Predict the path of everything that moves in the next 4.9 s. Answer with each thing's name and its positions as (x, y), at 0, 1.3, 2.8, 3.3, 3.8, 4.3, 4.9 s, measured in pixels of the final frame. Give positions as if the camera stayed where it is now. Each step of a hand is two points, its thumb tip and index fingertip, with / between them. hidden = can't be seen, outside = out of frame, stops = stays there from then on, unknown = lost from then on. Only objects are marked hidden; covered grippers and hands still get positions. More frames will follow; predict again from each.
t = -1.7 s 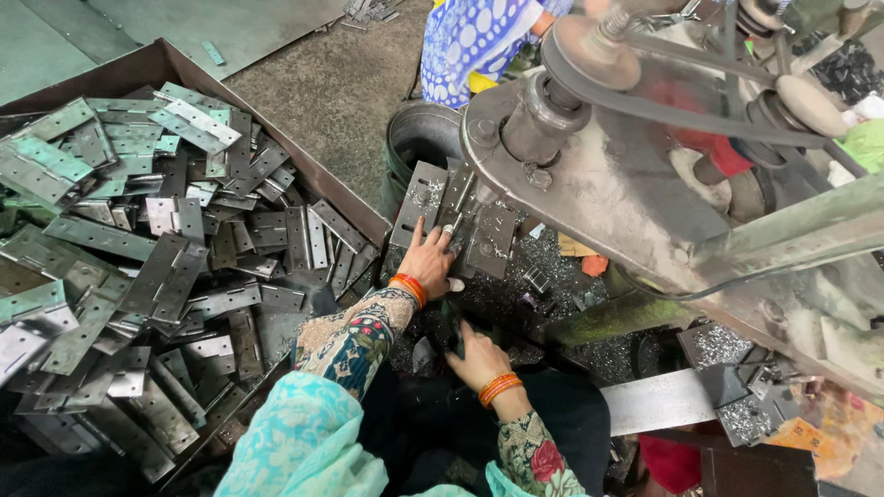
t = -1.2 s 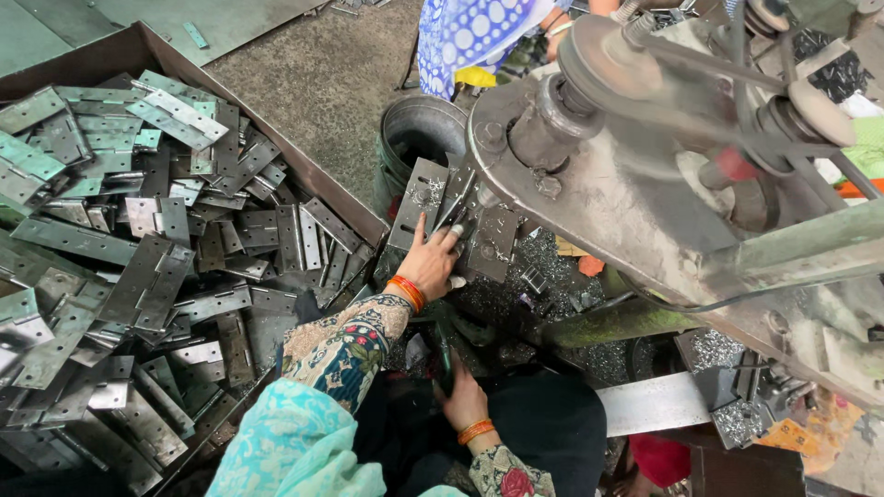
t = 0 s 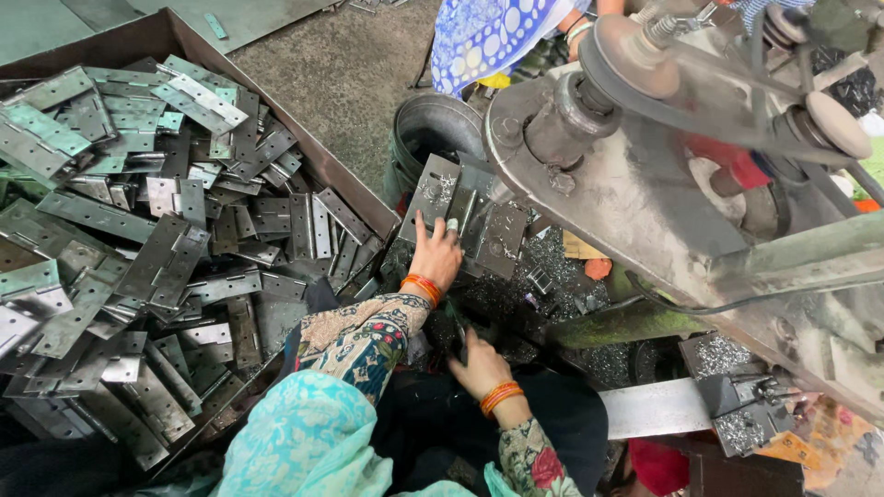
steel butt hinge: (466, 221) (465, 199) (455, 242) (477, 264) (461, 245) (467, 235) (463, 222)
dark drill press lever handle: (459, 340) (456, 339) (456, 338) (463, 331) (459, 345) (455, 359) (457, 349)
left hand: (454, 255)/(447, 251) (456, 241)/(449, 232) (439, 278)/(438, 264) (456, 252)/(450, 244) (451, 271)/(443, 251) (447, 274)/(447, 252) (450, 253)/(448, 246)
right hand: (449, 358)/(470, 324) (448, 359)/(467, 326) (449, 360)/(467, 323) (495, 294)/(512, 270) (460, 291)/(462, 265) (445, 382)/(467, 346) (449, 369)/(469, 330)

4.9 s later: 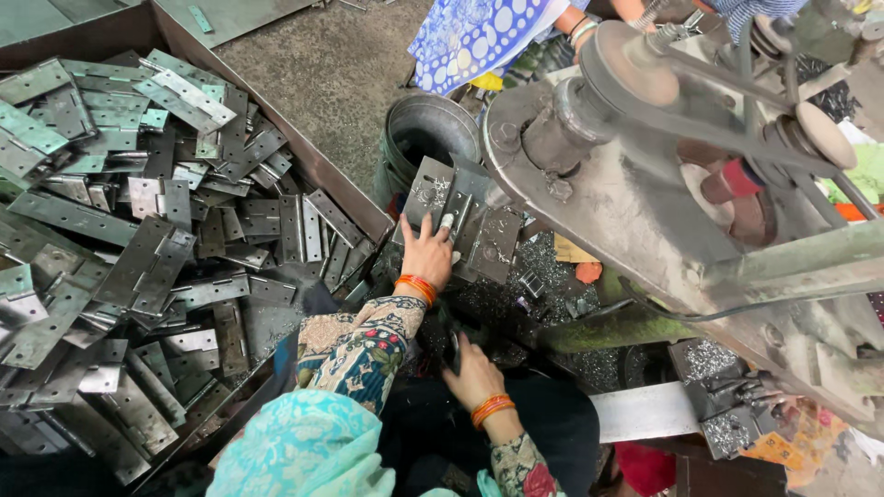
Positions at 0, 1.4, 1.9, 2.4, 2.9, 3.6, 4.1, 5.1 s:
steel butt hinge: (460, 221) (464, 204) (461, 200) (458, 197) (460, 185) stops
steel butt hinge: (272, 291) (272, 291) (272, 291) (272, 291) (299, 292) (309, 247) (294, 216) (454, 247)
dark drill press lever handle: (452, 348) (440, 366) (450, 337) (449, 351) (458, 332) (456, 334) (449, 332) (449, 338)
left hand: (446, 252)/(444, 245) (455, 239)/(453, 233) (457, 242)/(449, 232) (456, 237)/(447, 226) (289, 295)/(297, 282) (320, 271)/(323, 255) (302, 245)/(308, 225) (439, 278)/(439, 250)
right hand: (444, 368)/(464, 330) (427, 380)/(452, 342) (449, 363)/(462, 329) (438, 375)/(458, 340) (449, 353)/(465, 319) (448, 355)/(464, 320) (441, 357)/(457, 319) (441, 360)/(460, 323)

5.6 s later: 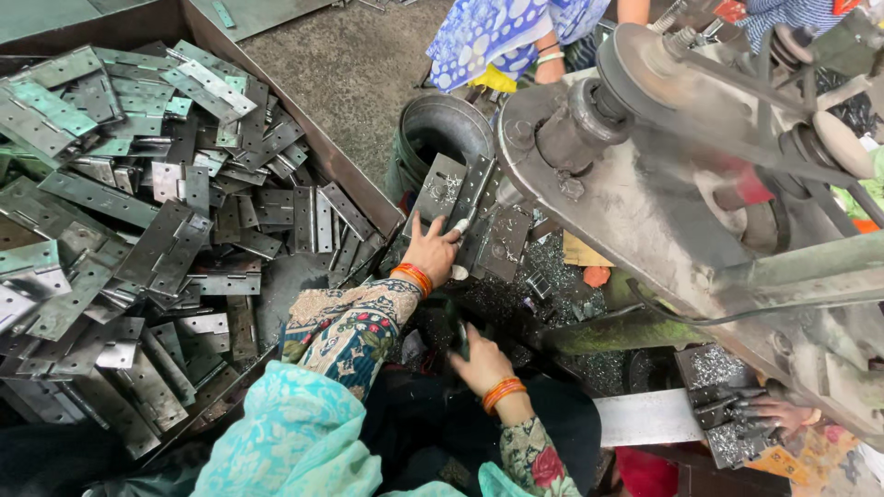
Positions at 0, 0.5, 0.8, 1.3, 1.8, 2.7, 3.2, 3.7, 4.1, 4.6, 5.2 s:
steel butt hinge: (466, 235) (463, 228) (468, 225) (467, 215) (469, 204) (472, 199) (474, 198) (471, 205) (460, 250) (461, 259) (466, 255)
dark drill press lever handle: (460, 335) (447, 354) (464, 328) (448, 357) (444, 363) (450, 355) (444, 365) (460, 334) (459, 331) (480, 305) (465, 329)
left hand: (446, 263)/(452, 248) (452, 262)/(452, 246) (453, 254)/(452, 248) (455, 249)/(451, 244) (458, 243)/(456, 235) (461, 237)/(460, 226) (459, 236)/(458, 228) (457, 246)/(455, 235) (437, 285)/(437, 269) (447, 257)/(439, 245) (450, 271)/(450, 244)
right hand: (451, 357)/(470, 324) (435, 376)/(457, 342) (460, 352)/(473, 322) (440, 374)/(462, 338) (431, 377)/(453, 343) (440, 370)/(460, 336) (433, 382)/(458, 346) (451, 357)/(468, 325) (451, 351)/(465, 321) (474, 314)/(491, 290) (469, 292)/(476, 267)

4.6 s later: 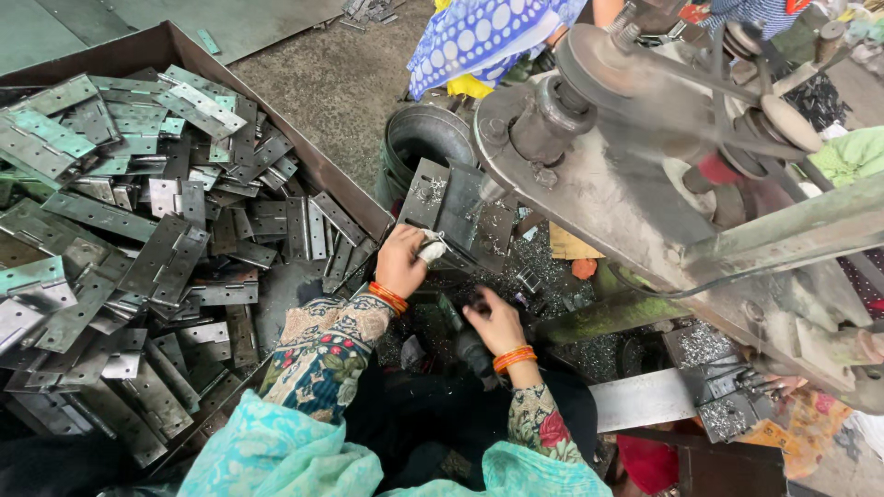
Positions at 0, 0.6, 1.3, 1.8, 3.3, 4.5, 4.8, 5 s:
steel butt hinge: (449, 250) (455, 252) (455, 230) (454, 216) (457, 205) (459, 203) (461, 190) (461, 190)
dark drill press lever handle: (471, 301) (458, 325) (443, 352) (448, 349) (445, 344) (440, 365) (450, 338) (447, 335)
left hand: (437, 254)/(429, 243) (441, 269)/(440, 244) (439, 267)/(439, 253) (440, 247)/(442, 239) (442, 242)/(444, 235) (452, 238)/(451, 225) (415, 229)/(409, 214) (332, 246)/(313, 228)
right hand: (465, 309)/(481, 286) (460, 289)/(465, 264) (429, 375)/(453, 342) (436, 359)/(455, 333) (435, 360)/(454, 325) (428, 382)/(446, 351) (444, 360)/(456, 333) (441, 354)/(452, 331)

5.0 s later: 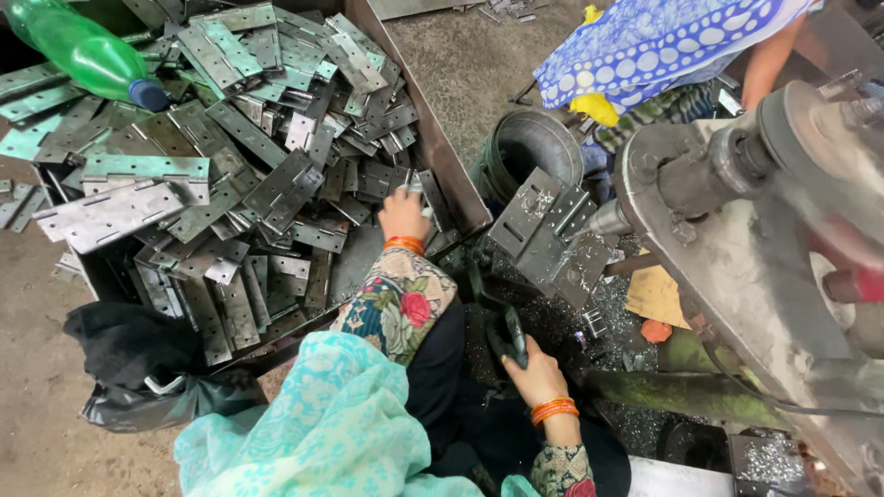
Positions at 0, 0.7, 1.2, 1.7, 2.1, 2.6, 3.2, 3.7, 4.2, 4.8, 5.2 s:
steel butt hinge: (412, 191) (387, 188) (548, 253) (550, 249) (556, 245) (559, 241) (559, 240) (562, 233) (566, 225) (570, 217) (570, 207)
dark drill press lever handle: (515, 340) (515, 334) (523, 338) (525, 336) (525, 337) (508, 351) (496, 359) (521, 339) (515, 348) (498, 354) (501, 352)
left hand: (429, 212)/(417, 188) (407, 204)/(389, 187) (533, 263)/(534, 250) (530, 270)/(530, 260) (535, 260)/(538, 251) (534, 264)/(536, 255) (537, 260)/(535, 252) (542, 255)/(539, 250) (541, 254)/(543, 247) (549, 255)/(551, 240) (552, 238)/(551, 223)
right hand: (505, 356)/(520, 337) (503, 351)/(522, 326) (511, 351)/(531, 326) (512, 352)/(536, 323) (511, 353)/(537, 326) (494, 370)/(521, 343) (485, 370)/(513, 343) (511, 359)/(531, 333) (501, 367)/(524, 339) (486, 367)/(513, 342) (487, 366)/(515, 338)

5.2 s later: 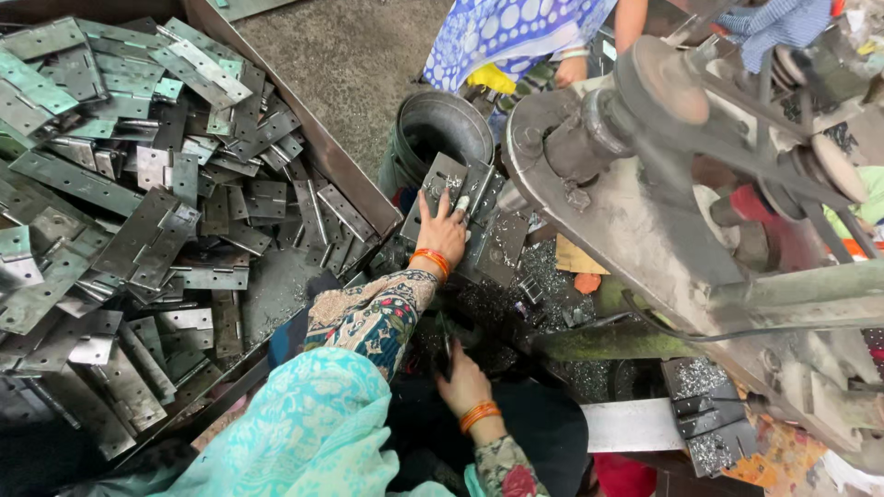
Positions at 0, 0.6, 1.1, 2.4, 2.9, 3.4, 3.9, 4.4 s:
steel butt hinge: (475, 197) (476, 198) (462, 241) (469, 232) (472, 222) (471, 213) stops
dark drill press lever handle: (445, 353) (458, 328) (461, 333) (473, 296) (448, 344) (451, 349) (460, 328) (445, 351)
left hand: (466, 231)/(463, 216) (466, 243)/(455, 236) (449, 279)/(449, 263) (460, 276)/(452, 252) (454, 261)/(454, 246) (455, 247)/(451, 241) (455, 257)/(451, 251) (460, 256)/(456, 246)
right hand: (434, 371)/(455, 336) (452, 354)/(467, 326) (451, 352)/(463, 325) (471, 309)/(481, 280) (435, 375)/(462, 334) (438, 366)/(459, 335) (455, 347)/(472, 311) (434, 373)/(459, 335)

